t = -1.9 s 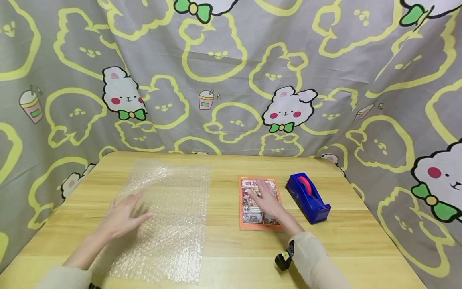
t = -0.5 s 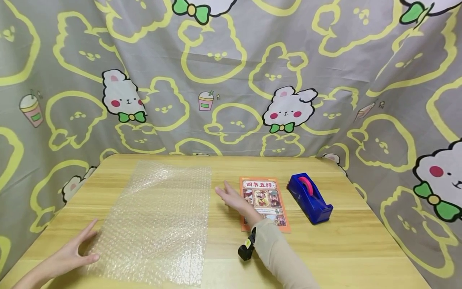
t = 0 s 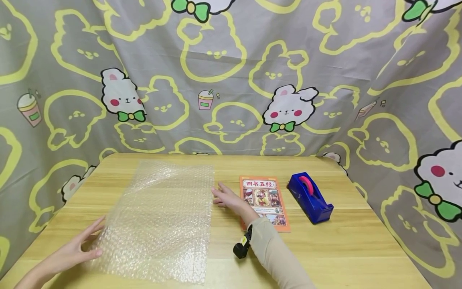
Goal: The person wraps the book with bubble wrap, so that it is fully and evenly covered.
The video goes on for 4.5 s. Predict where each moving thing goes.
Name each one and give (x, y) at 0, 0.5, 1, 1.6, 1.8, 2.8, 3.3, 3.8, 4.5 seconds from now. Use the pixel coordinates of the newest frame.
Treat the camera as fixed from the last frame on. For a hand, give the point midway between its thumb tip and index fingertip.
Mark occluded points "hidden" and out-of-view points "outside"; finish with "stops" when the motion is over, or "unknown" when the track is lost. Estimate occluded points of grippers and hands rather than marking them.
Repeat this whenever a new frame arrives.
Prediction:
left hand: (100, 233) (100, 239) (100, 238) (97, 235) (98, 234) (94, 230) (93, 232) (99, 223) (150, 199)
right hand: (215, 186) (210, 194) (209, 199) (211, 202) (211, 203) (211, 212) (212, 214) (213, 214) (226, 212)

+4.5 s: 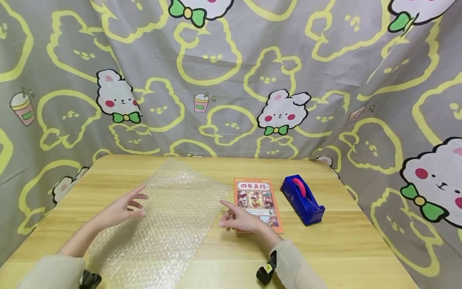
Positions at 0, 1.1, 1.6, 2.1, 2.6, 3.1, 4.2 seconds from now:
left hand: (144, 200) (197, 197) (216, 201) (232, 203) (242, 208) (248, 212) (245, 205)
right hand: (220, 213) (255, 213) (263, 212) (271, 208) (274, 208) stops

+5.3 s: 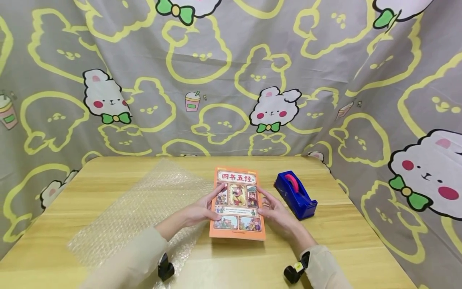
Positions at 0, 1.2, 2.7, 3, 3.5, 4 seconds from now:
orange illustrated book: (238, 201) (203, 208) (161, 212) stops
left hand: (223, 201) (181, 210) (140, 216) stops
right hand: (258, 200) (224, 207) (181, 209) stops

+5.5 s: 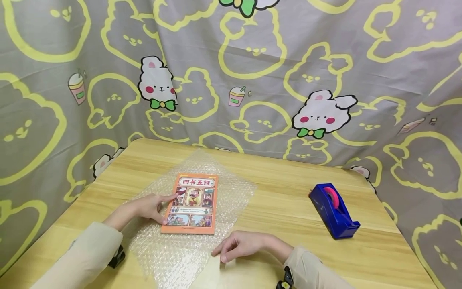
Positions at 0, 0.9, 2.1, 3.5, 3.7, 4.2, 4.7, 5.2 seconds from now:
right hand: (221, 265) (208, 263) (199, 221) (200, 218) (199, 211) (198, 192) (214, 162) (213, 153)

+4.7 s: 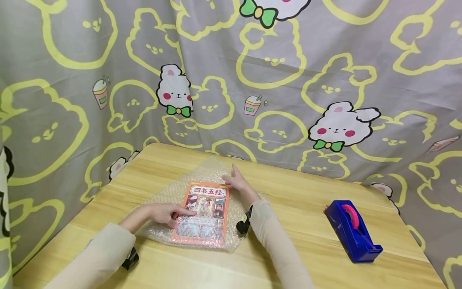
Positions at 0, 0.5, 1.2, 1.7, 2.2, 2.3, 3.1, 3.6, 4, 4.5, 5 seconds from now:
clear bubble wrap sheet: (202, 210) (202, 211) (202, 212) (201, 213) (202, 213) (203, 213) (202, 213) (202, 213) (201, 213) (194, 214) (192, 214)
right hand: (226, 170) (226, 161) (216, 186) (216, 187) (233, 182) (237, 182) (260, 182) (267, 189) (255, 194) (233, 197) (218, 202)

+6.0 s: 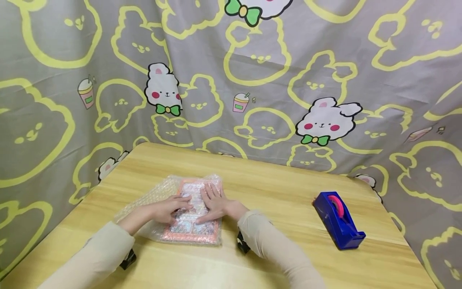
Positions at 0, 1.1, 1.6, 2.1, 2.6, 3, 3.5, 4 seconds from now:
clear bubble wrap sheet: (183, 210) (184, 210) (183, 210) (189, 209) (192, 210) stops
left hand: (183, 217) (140, 207) (134, 197) unknown
right hand: (198, 206) (198, 206) (198, 206) (198, 206) (198, 201) (200, 194) (201, 204) (201, 205)

